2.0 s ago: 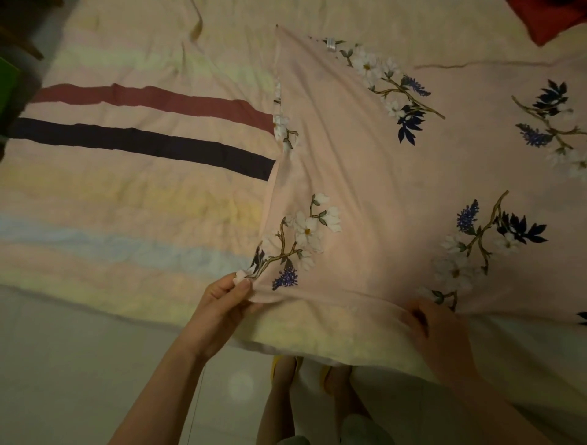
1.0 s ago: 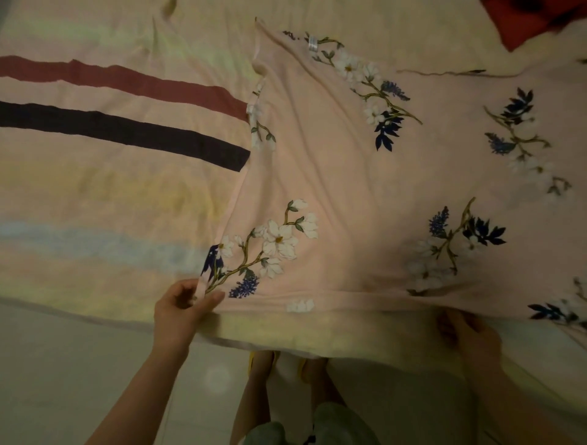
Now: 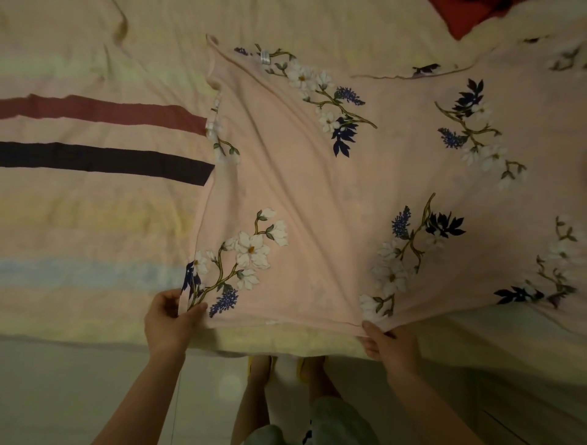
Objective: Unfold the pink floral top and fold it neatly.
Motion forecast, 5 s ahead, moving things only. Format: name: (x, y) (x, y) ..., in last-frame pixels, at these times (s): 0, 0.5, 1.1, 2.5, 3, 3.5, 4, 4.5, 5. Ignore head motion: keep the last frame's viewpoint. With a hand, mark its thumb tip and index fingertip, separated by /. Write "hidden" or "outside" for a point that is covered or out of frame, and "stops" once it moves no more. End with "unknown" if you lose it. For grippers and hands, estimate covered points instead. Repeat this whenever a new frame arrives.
pink floral top: (408, 185) (403, 188) (375, 169) (361, 174) (388, 159) (388, 159) (388, 159) (388, 159) (441, 164)
left hand: (205, 304)/(187, 292) (190, 297)/(182, 293) (205, 269)/(197, 265) (190, 201)/(169, 191) (269, 147)/(263, 122) (470, 191)/(480, 153) (534, 133)/(540, 99) (551, 67)/(540, 32) (548, 52)/(532, 50)
right hand: (362, 325)/(367, 328) (289, 237)/(289, 233) (218, 74)/(223, 57) (203, 57)/(210, 42) (332, 136)/(340, 117) (540, 210)/(551, 189) outside outside (572, 48)/(573, 42)

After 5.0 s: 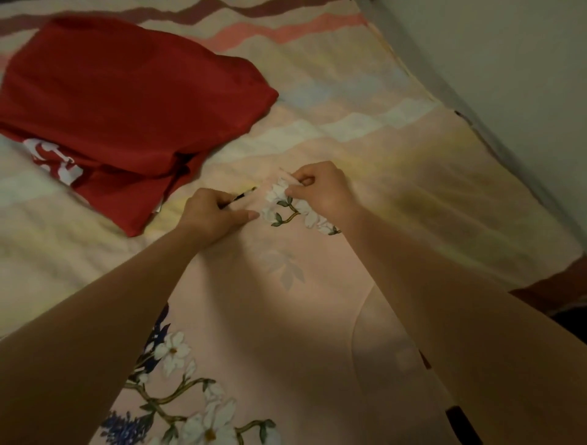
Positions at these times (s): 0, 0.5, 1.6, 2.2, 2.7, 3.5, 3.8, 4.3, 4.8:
pink floral top: (220, 376) outside outside outside outside outside outside outside outside
left hand: (259, 210)/(246, 207) (304, 296)/(275, 321) outside outside outside outside outside outside outside
right hand: (288, 193)/(288, 182) (367, 272)/(374, 272) outside outside outside outside outside outside outside

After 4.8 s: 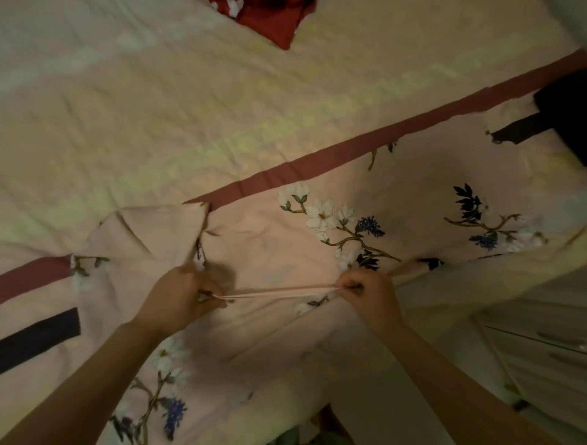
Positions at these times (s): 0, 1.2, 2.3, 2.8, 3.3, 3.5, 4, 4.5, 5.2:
pink floral top: (321, 261) (337, 266) (306, 293) (297, 309) (285, 316) (274, 320) (264, 314) (257, 319) (230, 332)
left hand: (228, 314)/(225, 305) (223, 393)/(218, 382) (128, 428)/(124, 443) outside outside outside outside outside outside
right hand: (335, 292)/(337, 288) (343, 324)/(343, 325) (209, 408)/(210, 401) (235, 414)/(227, 417) (159, 349)/(162, 334) (126, 321)/(134, 303) (132, 302)/(142, 303) (111, 301)/(106, 290) (49, 332)/(41, 328)

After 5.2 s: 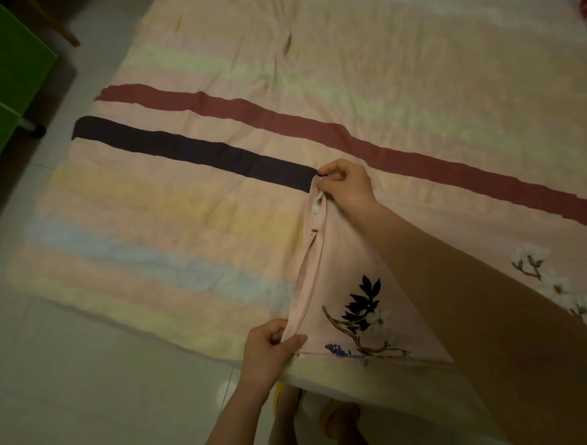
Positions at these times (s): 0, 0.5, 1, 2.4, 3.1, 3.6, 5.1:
pink floral top: (514, 294) (519, 294) (516, 298) (555, 304) (553, 311) outside (558, 357)
left hand: (305, 338)/(304, 331) (298, 332)/(301, 338) (301, 344)/(299, 334) (379, 212)/(374, 193) (362, 200)/(357, 195) (346, 293)/(351, 292) (387, 346)/(364, 281)
right hand: (318, 181)/(318, 173) (323, 219)/(325, 189) (296, 219)/(303, 182) (494, 230)/(496, 206) (488, 232)/(482, 229) (532, 319)/(519, 320) (467, 364)/(485, 316)

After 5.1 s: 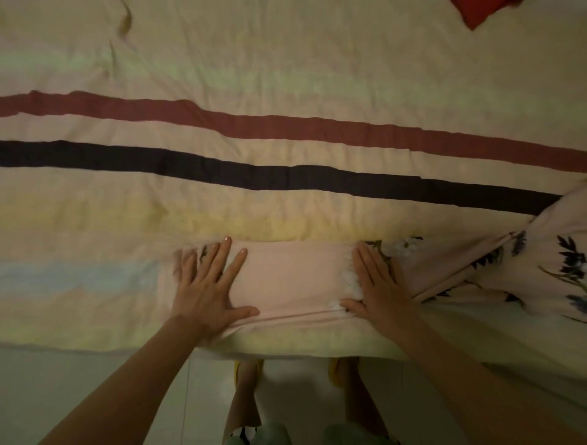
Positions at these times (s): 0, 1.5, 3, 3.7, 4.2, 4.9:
pink floral top: (404, 275) (435, 255) (520, 273) (474, 283) (521, 290) (548, 277)
left hand: (260, 302)/(239, 248) (563, 223)/(552, 217) outside outside/(573, 248) outside outside
right hand: (338, 300)/(357, 255) (585, 194)/outside outside outside outside outside

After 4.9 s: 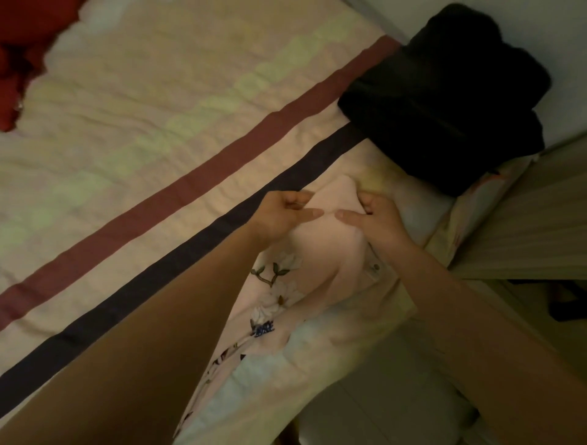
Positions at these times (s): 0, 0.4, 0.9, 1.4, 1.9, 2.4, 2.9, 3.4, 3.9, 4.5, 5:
pink floral top: (234, 335) (199, 367) outside outside outside outside outside outside outside outside outside
left hand: (319, 214)/(319, 204) (303, 218)/(300, 227) (91, 389)/(114, 367) outside outside outside outside outside outside outside outside
right hand: (335, 213)/(338, 206) (305, 234)/(310, 237) (104, 403)/(110, 384) outside outside outside outside outside outside outside outside

